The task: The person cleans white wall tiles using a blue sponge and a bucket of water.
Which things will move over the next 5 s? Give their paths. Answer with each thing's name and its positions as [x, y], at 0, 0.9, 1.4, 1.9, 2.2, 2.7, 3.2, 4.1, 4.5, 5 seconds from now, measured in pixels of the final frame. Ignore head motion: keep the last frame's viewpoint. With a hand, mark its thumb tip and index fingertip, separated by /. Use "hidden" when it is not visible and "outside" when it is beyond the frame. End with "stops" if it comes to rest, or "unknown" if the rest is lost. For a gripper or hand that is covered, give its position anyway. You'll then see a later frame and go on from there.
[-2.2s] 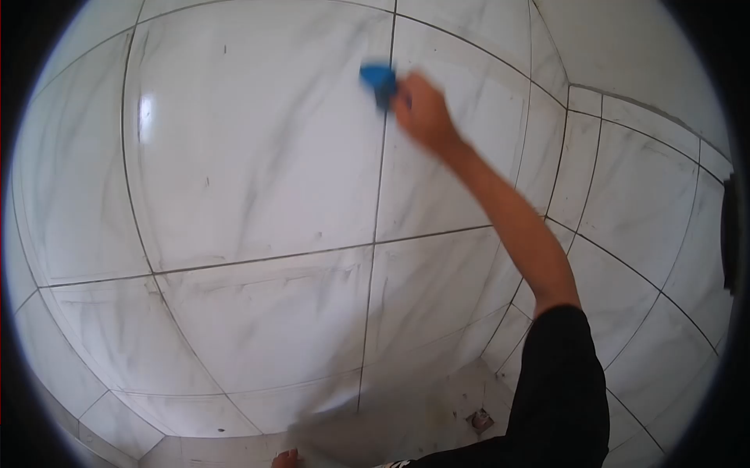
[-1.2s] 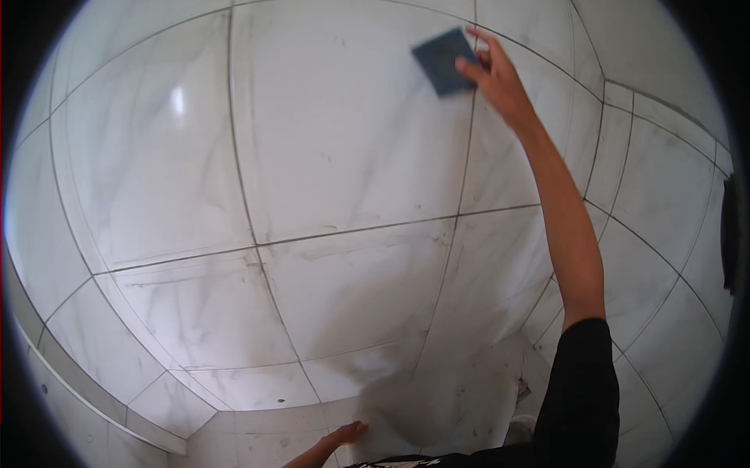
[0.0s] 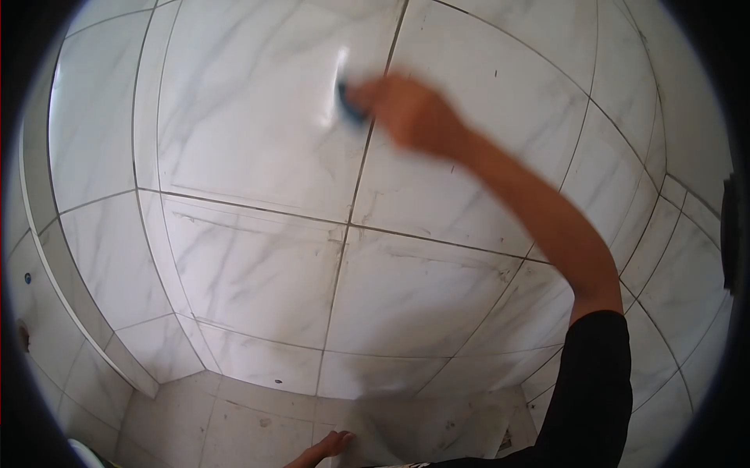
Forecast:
blue sponge: [350, 102] [347, 143] [335, 207] [328, 258] [324, 282] [251, 192] [174, 210] [289, 280] [186, 229] [217, 238]
left hand: [351, 434]/[353, 434] [357, 441]/[357, 436] [358, 436]/[353, 437] [375, 443]/[370, 445] [373, 441]/[369, 442] outside outside stops
right hand: [385, 71]/[371, 58] [383, 141]/[359, 138] [415, 1]/outside [406, 68]/[404, 50] [341, 283]/[328, 278] [279, 195]/[239, 171] [187, 202]/[184, 206] [288, 261]/[287, 266] [201, 221]/[198, 229] [231, 236]/[232, 237]

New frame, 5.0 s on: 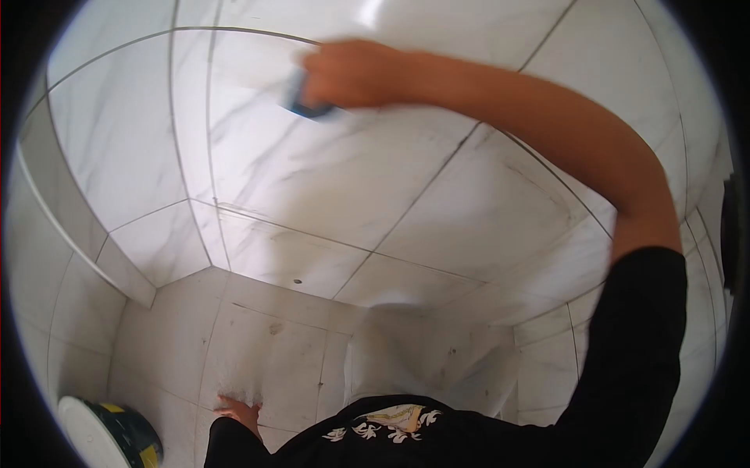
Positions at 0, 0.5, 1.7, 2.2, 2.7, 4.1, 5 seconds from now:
blue sponge: [305, 94] [196, 13] hidden [186, 155] hidden [303, 87] [508, 139]
left hand: [260, 406]/[216, 395] [265, 412]/[220, 407] [258, 404]/[219, 400] [267, 425]/[229, 426] unknown
right hand: [329, 94]/[329, 95] [215, 1]/[208, 3] unknown

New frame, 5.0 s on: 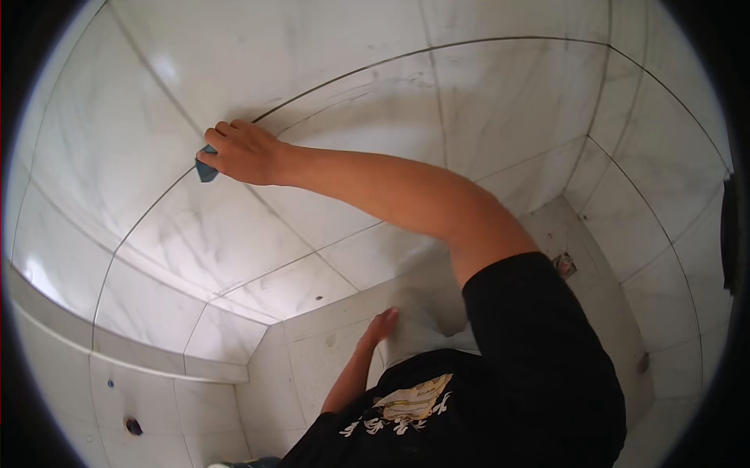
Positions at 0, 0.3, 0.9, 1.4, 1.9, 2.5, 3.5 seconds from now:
blue sponge: [207, 164] [412, 66] [565, 326] hidden hidden hidden hidden
left hand: [397, 311]/[393, 309] [411, 320]/[398, 304] [408, 315]/[399, 302] [367, 369]/[362, 366] [344, 355]/[341, 349] [355, 326]/[347, 321] [353, 322]/[343, 316]
right hand: [227, 158]/[206, 154] [429, 69]/[408, 59] [564, 331]/[573, 315] [545, 331]/[548, 321] [555, 317]/[558, 309] [564, 323]/[573, 316] unknown

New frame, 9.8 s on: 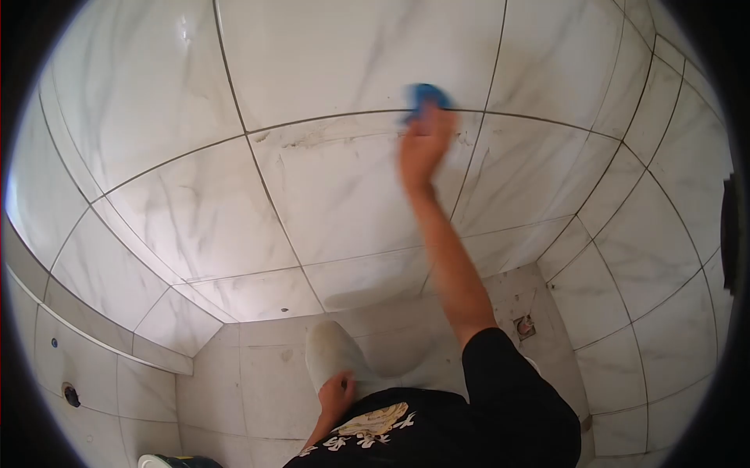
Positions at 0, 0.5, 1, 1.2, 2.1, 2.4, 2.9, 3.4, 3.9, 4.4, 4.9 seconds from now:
blue sponge: [427, 103] [382, 92] [418, 110] [226, 158] [297, 274] [249, 164] [291, 287] [289, 267] [259, 198] [319, 306] [254, 184]
left hand: [350, 378]/[348, 371] [338, 366]/[339, 365] [334, 363]/[336, 362] [335, 359]/[335, 358] [329, 362]/[330, 361] [329, 362]/[330, 361] [325, 365]/[326, 363] [326, 364]/[328, 363] [325, 363]/[327, 362] [324, 366]/[324, 366] [352, 349]/[353, 345]
right hand: [415, 125]/[421, 106] [394, 120]/[396, 98] [415, 119]/[428, 109] [241, 176]/[229, 163] [304, 271]/[292, 270] [248, 169]/[230, 151] [302, 276]/[288, 273] [295, 261]/[287, 260] [272, 207]/[257, 200] [328, 299]/[319, 293] [279, 201]/[257, 180]

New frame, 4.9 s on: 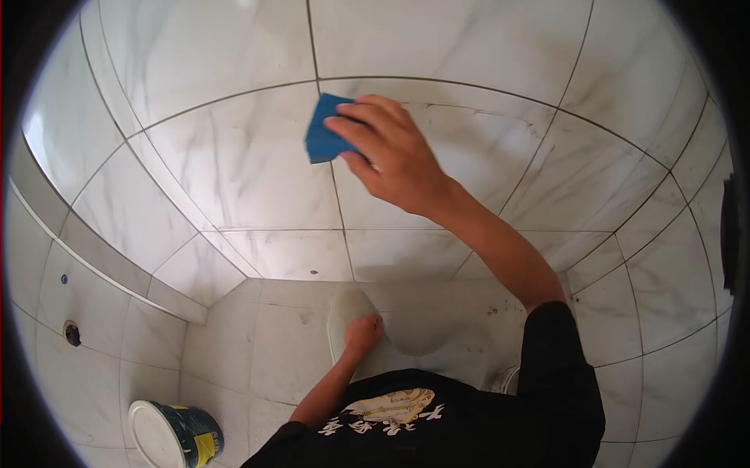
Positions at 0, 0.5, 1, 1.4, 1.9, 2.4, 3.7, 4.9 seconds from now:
blue sponge: [329, 128] [407, 112] [552, 142] [523, 161] [530, 154] [549, 198] [494, 118] [339, 141]
left hand: [379, 323]/[380, 319] [374, 325]/[375, 322] [376, 324]/[376, 322] [381, 324]/[380, 321] [368, 338]/[370, 335] [368, 335]/[370, 331] [364, 335]/[365, 332] [362, 329]/[364, 325]
right hand: [353, 151]/[335, 123] [420, 130]/[405, 114] [545, 151]/[539, 137] [531, 180]/[529, 164] [535, 176]/[535, 161] [545, 202]/[557, 195] [465, 131]/[475, 123] [360, 164]/[354, 160]

